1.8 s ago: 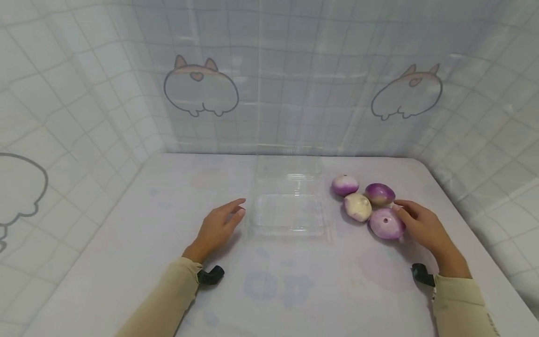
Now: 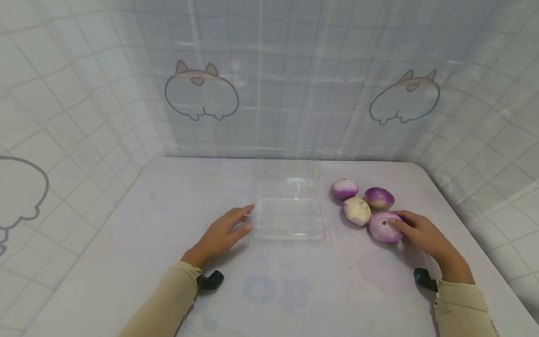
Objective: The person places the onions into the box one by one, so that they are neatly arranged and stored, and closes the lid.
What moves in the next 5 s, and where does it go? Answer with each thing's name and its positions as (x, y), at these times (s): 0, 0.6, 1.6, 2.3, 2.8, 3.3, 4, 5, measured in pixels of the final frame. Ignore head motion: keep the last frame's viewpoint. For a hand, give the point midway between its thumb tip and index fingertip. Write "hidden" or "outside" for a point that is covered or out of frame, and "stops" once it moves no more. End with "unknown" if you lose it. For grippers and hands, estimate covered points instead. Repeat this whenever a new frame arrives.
large purple onion: (386, 227) (389, 225) (393, 211) (387, 206) (382, 205) (377, 204) (372, 201) (341, 193)
right hand: (387, 219) (390, 215) (396, 203) (391, 201) (386, 199) (380, 196) (375, 195) (343, 187)

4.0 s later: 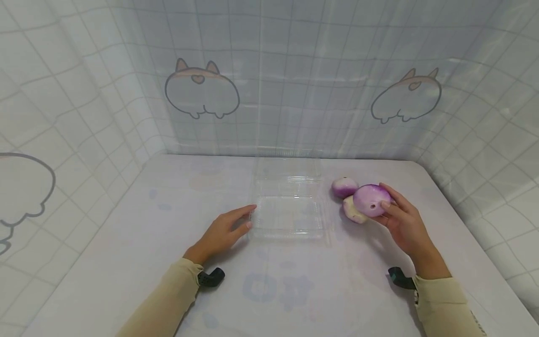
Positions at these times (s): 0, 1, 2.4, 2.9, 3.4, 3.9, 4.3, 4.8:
large purple onion: (371, 200) (341, 192) (321, 180) (314, 176) (305, 177) (289, 182) (283, 181) (279, 185)
right hand: (375, 194) (343, 186) (320, 171) (312, 166) (302, 168) (284, 176) (278, 178) (272, 182)

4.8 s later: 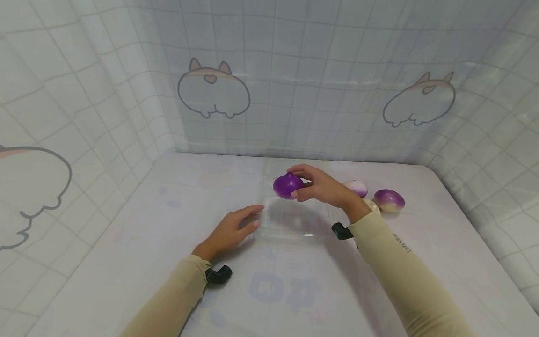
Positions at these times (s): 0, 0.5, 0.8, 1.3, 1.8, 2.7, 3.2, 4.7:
large purple onion: (289, 186) (287, 187) (285, 187) (284, 188) (281, 188) (278, 193) stops
right hand: (283, 184) (279, 183) (278, 186) (278, 187) (271, 182) (269, 190) (271, 192) (276, 194)

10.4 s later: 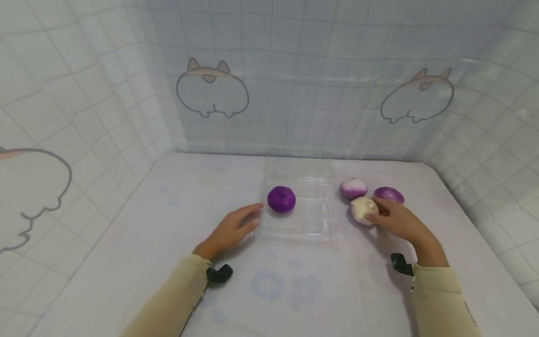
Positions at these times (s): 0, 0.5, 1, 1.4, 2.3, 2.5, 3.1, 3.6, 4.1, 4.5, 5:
cream-white onion: (364, 211) (363, 212) (362, 211) (360, 212) (366, 204) (366, 203) (361, 198) (356, 197) (351, 197) (344, 198) (335, 199)
right hand: (364, 207) (361, 211) (361, 210) (359, 210) (364, 203) (365, 201) (362, 197) (357, 197) (352, 195) (345, 195) (334, 197)

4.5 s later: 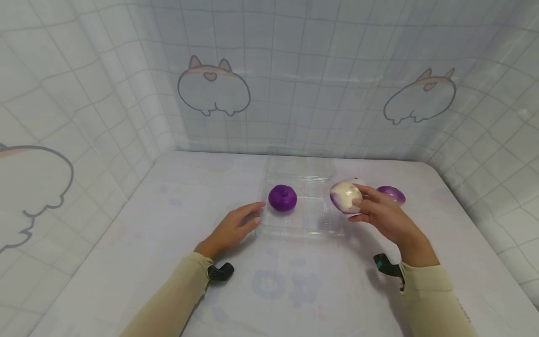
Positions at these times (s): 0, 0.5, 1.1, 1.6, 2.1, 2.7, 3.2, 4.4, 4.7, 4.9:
cream-white onion: (346, 198) (337, 198) (320, 195) (314, 195) (303, 197) (295, 203) (289, 210) (281, 206) stops
right hand: (346, 195) (336, 196) (317, 192) (310, 191) (299, 194) (289, 201) (282, 208) (274, 204) stops

